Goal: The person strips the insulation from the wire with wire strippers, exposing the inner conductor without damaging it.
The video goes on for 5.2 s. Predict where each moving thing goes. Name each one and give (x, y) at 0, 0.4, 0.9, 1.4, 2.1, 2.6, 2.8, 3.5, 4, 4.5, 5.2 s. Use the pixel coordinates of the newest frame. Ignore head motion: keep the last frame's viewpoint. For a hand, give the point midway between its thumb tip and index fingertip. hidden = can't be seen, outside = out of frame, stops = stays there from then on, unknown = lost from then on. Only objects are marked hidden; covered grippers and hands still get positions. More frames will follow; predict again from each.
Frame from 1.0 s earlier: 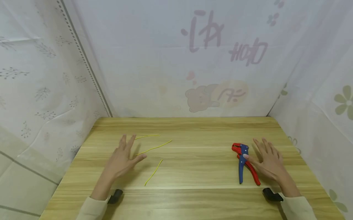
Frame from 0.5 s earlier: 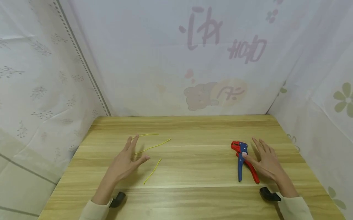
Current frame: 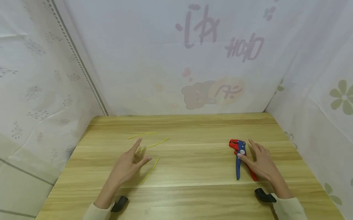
red and blue wire stripper: (242, 153) (242, 153) (242, 153) (241, 154) (241, 154) (241, 154) (241, 153) (241, 152) (240, 151) (240, 149) (236, 147)
short yellow wire: (151, 170) (151, 170) (151, 170) (152, 171) (153, 170) (153, 170) (153, 170) (152, 163) (153, 160) (153, 158) (155, 153)
left hand: (141, 149) (147, 152) (150, 164) (149, 171) (147, 174) (148, 174) (148, 173) (147, 165) (148, 164) (149, 162) (150, 156)
right hand: (243, 148) (240, 151) (239, 154) (237, 157) (237, 159) (236, 163) (236, 164) (237, 164) (228, 156) (228, 154) (227, 153)

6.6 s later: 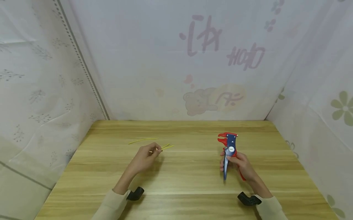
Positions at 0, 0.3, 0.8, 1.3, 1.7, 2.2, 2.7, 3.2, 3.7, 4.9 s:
red and blue wire stripper: (231, 150) (229, 150) (227, 148) (224, 147) (220, 146) (219, 145) (216, 145) (215, 146) (212, 147) (207, 150)
short yellow wire: (162, 150) (163, 149) (167, 145) (169, 144) (170, 142) (174, 140) (176, 140) (179, 141) stops
left hand: (157, 152) (159, 151) (163, 147) (165, 147) (166, 145) (170, 143) (173, 143) (175, 144) stops
right hand: (221, 157) (219, 156) (217, 154) (214, 153) (210, 152) (209, 152) (206, 152) (206, 152) (202, 154) (198, 158)

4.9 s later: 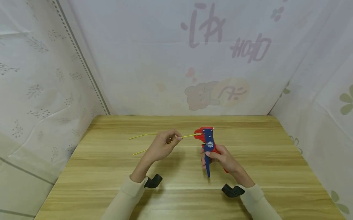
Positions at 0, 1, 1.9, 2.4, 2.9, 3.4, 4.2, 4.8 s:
right hand: (200, 153) (199, 156) (199, 158) (196, 160) (195, 160) (194, 160) (195, 161) (195, 163)

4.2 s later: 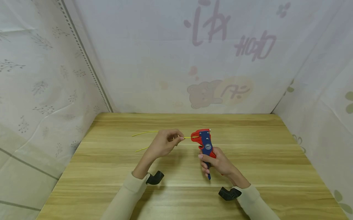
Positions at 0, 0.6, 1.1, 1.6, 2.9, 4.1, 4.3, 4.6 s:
red and blue wire stripper: (207, 148) (207, 148) (208, 148) (209, 147) (212, 145) (218, 141) stops
short yellow wire: (184, 138) (183, 138) (183, 138) (183, 139) (181, 139) (176, 136) stops
left hand: (180, 140) (179, 140) (179, 141) (179, 143) (177, 142) (172, 138) stops
right hand: (197, 159) (197, 160) (197, 160) (198, 158) (202, 156) (207, 149) stops

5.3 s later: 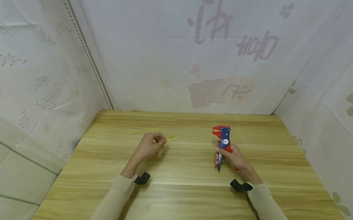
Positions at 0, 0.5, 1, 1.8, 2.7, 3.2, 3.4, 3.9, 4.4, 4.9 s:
short yellow wire: (166, 140) (162, 148) stops
short yellow wire: (168, 138) (168, 138) (168, 138) (168, 138) (168, 136) (167, 136) (167, 136) (170, 134) (175, 131) (179, 130)
left hand: (162, 143) (156, 150) (158, 154) (159, 145) (157, 143) (158, 142) (159, 143) (162, 141) (166, 141) (169, 139)

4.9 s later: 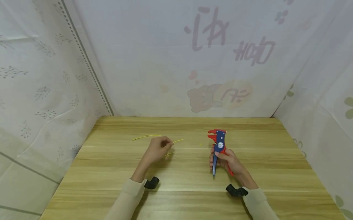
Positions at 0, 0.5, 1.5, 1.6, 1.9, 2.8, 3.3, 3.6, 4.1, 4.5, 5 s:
red and blue wire stripper: (220, 147) (217, 147) (211, 149) (210, 149) (208, 151) (206, 152) (206, 152) (205, 152) (207, 151) stops
short yellow wire: (173, 142) (175, 142) (180, 140) (180, 140) (181, 141) (182, 142) (182, 142) (182, 143) (181, 142) (181, 142) (176, 144)
left hand: (168, 145) (172, 144) (177, 143) (177, 144) (177, 144) (179, 146) (178, 145) (178, 145) (178, 146) (177, 146) (173, 147)
right hand: (210, 154) (206, 154) (200, 157) (200, 158) (198, 159) (196, 162) (195, 163) (194, 162) (196, 162) stops

